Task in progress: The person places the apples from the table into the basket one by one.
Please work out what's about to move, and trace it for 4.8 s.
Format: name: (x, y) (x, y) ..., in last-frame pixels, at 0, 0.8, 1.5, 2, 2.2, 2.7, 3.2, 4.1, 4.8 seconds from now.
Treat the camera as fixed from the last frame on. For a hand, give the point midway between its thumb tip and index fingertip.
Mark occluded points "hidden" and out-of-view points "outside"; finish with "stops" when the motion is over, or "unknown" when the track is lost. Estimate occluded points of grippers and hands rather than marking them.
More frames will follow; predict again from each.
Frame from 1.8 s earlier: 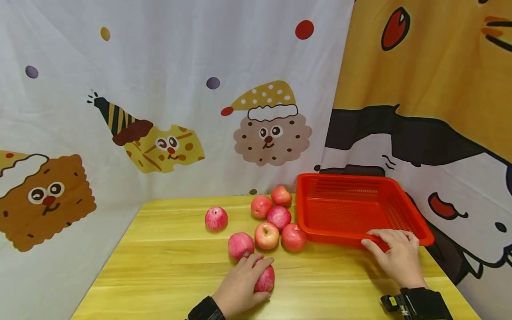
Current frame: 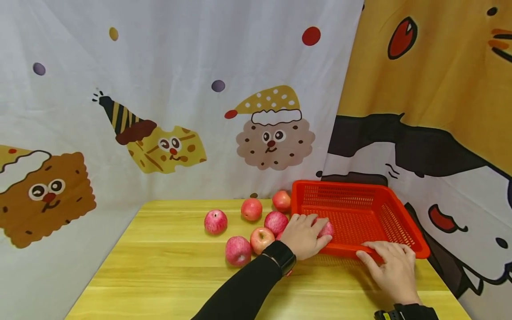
red apple: hidden hidden hidden (293, 252) (292, 253) (289, 250) (298, 224) hidden (324, 236)
left hand: (332, 229) (309, 241) (296, 237) (298, 254) (296, 255) (291, 251) (302, 224) (330, 232) (327, 238)

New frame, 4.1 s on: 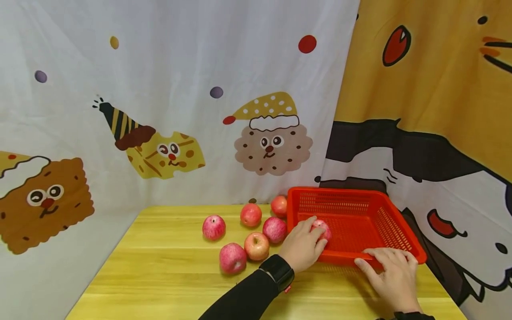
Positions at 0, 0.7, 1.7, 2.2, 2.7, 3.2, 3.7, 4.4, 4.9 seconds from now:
red plastic basket: (350, 225) (350, 225) (342, 225) (333, 227) stops
red apple: hidden (321, 241) (298, 236) stops
pink apple: (233, 259) (233, 259) (235, 258) (230, 262) (228, 249) (301, 240) (314, 247) stops
left hand: (328, 237) (326, 243) (245, 256) (237, 258) (233, 244) (308, 238) (326, 248) (325, 252) (318, 250)
right hand: (363, 260) (363, 261) (355, 262) (349, 263) (360, 262) stops

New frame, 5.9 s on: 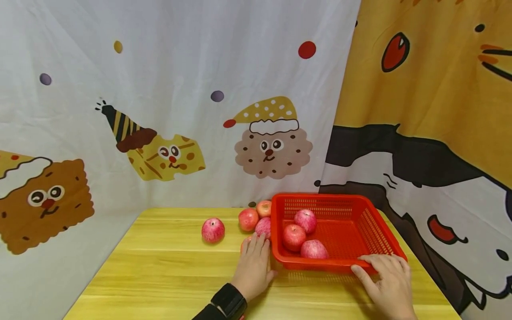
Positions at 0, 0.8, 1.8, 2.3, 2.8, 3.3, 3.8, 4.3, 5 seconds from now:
yellow-red apple: (252, 251) (251, 255) (248, 260) (259, 240) (291, 240) (296, 249) stops
left hand: (274, 258) (263, 255) (260, 258) (269, 238) (304, 243) (303, 250) (302, 249) (298, 241) (248, 223)

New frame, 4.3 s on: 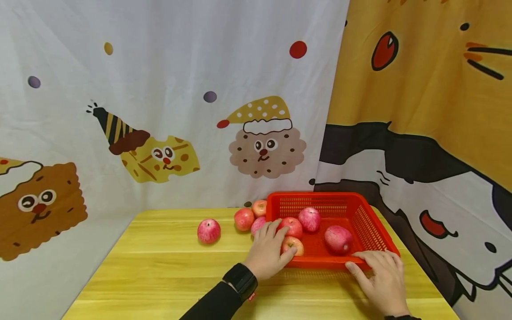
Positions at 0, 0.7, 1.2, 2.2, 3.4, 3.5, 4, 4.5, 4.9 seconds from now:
streaked pink apple with dark tip: (209, 232) (209, 232) (203, 230) (301, 232) (318, 246) stops
left hand: (293, 239) (244, 223) (222, 226) (314, 236) (312, 225) (292, 214) (272, 220) (269, 236) (268, 239)

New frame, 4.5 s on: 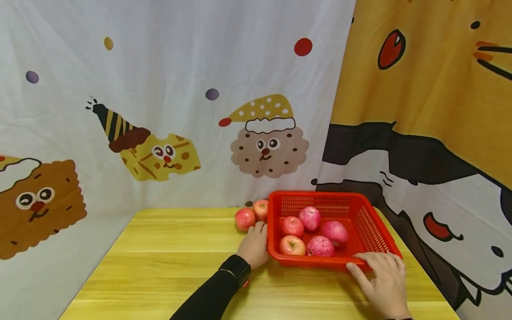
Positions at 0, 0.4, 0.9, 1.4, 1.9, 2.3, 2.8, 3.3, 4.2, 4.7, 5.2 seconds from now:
mottled pink apple: (260, 235) (260, 238) (259, 208) (315, 235) (324, 242) (328, 234) stops
small orange-red apple: (245, 220) (245, 220) (245, 220) (245, 220) (245, 220) (245, 220) (245, 220) (245, 225) (243, 229) (243, 229) (246, 204)
left hand: (271, 237) (269, 239) (268, 207) (320, 236) (321, 245) (322, 246) (283, 210) (255, 223) (251, 229) (251, 230) (256, 202)

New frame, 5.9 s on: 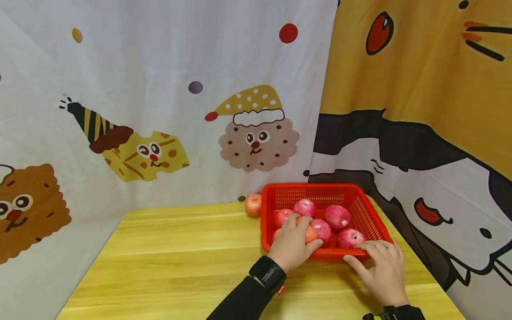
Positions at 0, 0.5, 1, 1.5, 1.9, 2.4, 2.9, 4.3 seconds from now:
small orange-red apple: (306, 234) (319, 238) stops
left hand: (319, 233) (321, 243) (322, 243) (321, 243) (322, 243) (322, 244) (321, 244) (262, 211)

